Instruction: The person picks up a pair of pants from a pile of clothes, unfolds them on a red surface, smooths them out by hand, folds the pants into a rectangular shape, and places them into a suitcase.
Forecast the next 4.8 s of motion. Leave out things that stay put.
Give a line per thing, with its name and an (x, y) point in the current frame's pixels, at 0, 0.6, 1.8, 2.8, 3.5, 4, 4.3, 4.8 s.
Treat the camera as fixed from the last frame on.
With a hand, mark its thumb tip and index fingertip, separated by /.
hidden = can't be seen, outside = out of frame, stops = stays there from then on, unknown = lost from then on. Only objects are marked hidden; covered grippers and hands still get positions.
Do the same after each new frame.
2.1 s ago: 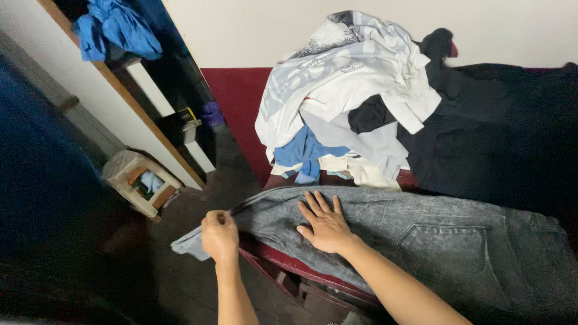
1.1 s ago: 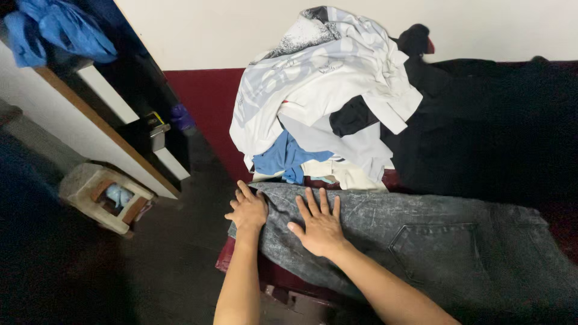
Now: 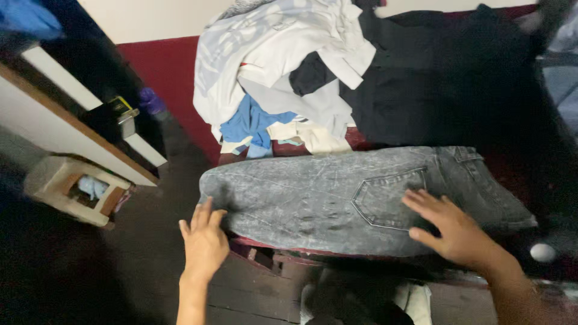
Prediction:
left hand: (214, 234)/(217, 213) (297, 198)/(299, 190) (337, 247)/(339, 241) (333, 213)/(330, 208) (287, 215)/(282, 211) (296, 216)/(290, 206) (258, 205)/(251, 191) (272, 211)/(263, 194)
right hand: (411, 232)/(402, 198) (417, 247)/(399, 215) (428, 256)/(414, 229) (353, 213)/(362, 205) (355, 215)/(362, 209) (353, 213)/(350, 205) (350, 216)/(350, 209) (351, 216)/(357, 212)

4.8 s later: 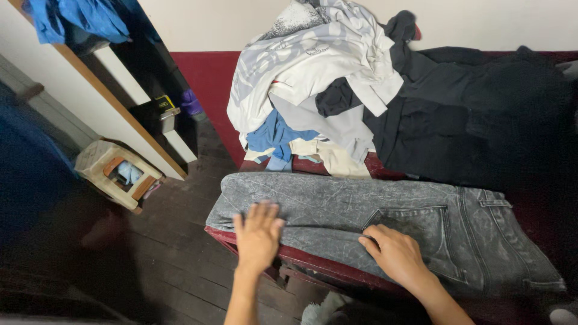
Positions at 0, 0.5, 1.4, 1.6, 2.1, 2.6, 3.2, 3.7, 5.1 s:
left hand: (285, 223)/(278, 206) (337, 217)/(331, 196) (355, 227)/(350, 202) (350, 225)/(344, 201) (348, 222)/(342, 199) (349, 222)/(340, 199) (328, 215)/(319, 193) (363, 228)/(358, 205) (242, 212)/(230, 201)

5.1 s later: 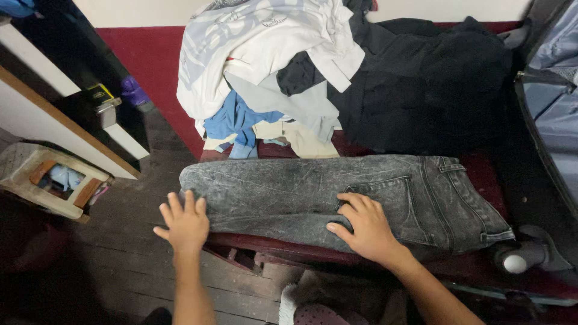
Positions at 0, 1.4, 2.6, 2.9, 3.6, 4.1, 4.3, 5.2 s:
gray acid-wash jeans: (343, 203) (340, 200) (345, 192) (357, 200) (381, 200) (383, 207) (372, 209) (372, 209)
left hand: (204, 202)/(189, 192) (169, 208)/(178, 209) (297, 203)/(311, 183) (306, 215)/(318, 184) (319, 229)/(309, 218) (316, 233)/(304, 227) (351, 247)/(342, 229) (390, 208)/(379, 182)
right hand: (332, 226)/(341, 215) (231, 231)/(227, 206) (359, 161)/(339, 145) (417, 184)/(385, 168) (491, 182)/(495, 151) (480, 193)/(499, 172) (440, 195)/(455, 173) (389, 201)/(397, 175)

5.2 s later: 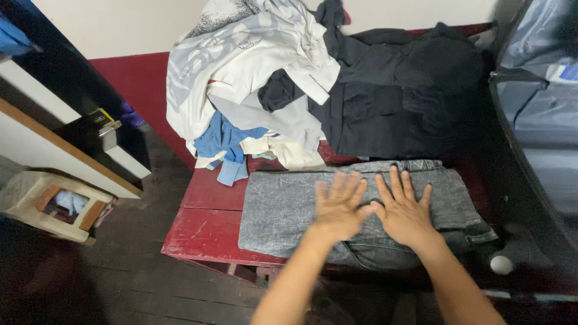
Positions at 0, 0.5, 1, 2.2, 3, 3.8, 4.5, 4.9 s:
left hand: (372, 209)/(361, 184) (354, 194)/(344, 164) (292, 191)/(275, 172) (291, 207)/(272, 189) (329, 183)/(320, 166) (261, 186)/(251, 172) (285, 181)/(268, 161) (335, 197)/(323, 172)
right hand: (374, 203)/(380, 176) (353, 190)/(363, 163) (389, 192)/(411, 173) (394, 199)/(409, 173) (359, 185)/(371, 163) (382, 188)/(398, 165) (386, 181)/(402, 160) (359, 202)/(369, 177)

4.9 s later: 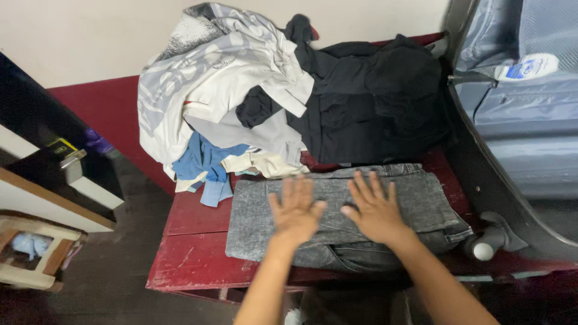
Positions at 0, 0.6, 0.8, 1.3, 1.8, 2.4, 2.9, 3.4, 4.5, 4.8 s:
left hand: (322, 205)/(308, 180) (323, 232)/(315, 207) (274, 217)/(257, 195) (328, 202)/(315, 178) (344, 207)/(336, 180) (291, 194)/(272, 177) (302, 191)/(286, 167) (333, 230)/(321, 208) (295, 250)/(294, 239) (331, 240)/(322, 215)
right hand: (345, 207)/(352, 181) (344, 225)/(350, 196) (363, 214)/(377, 187) (343, 200)/(347, 175) (335, 203)/(345, 181) (372, 183)/(390, 163) (359, 189)/(364, 166) (351, 237)/(349, 207) (326, 246)/(319, 233) (329, 260)/(331, 234)

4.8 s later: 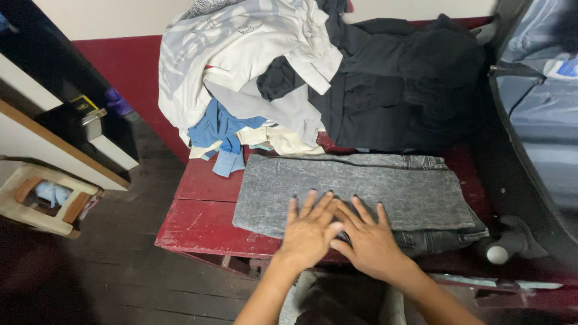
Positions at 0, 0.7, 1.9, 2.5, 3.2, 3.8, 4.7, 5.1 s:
left hand: (340, 225)/(334, 200) (342, 211)/(332, 187) (363, 193)/(364, 164) (325, 178)/(310, 153) (283, 174)/(271, 153) (302, 189)/(288, 165) (304, 190)/(289, 171) (377, 261)/(358, 210)
right hand: (336, 246)/(340, 220) (396, 212)/(411, 186) (349, 190)/(347, 174) (353, 190)/(363, 165) (354, 190)/(364, 165) (360, 194)/(367, 169) (439, 197)/(451, 174) (440, 198)/(466, 180)

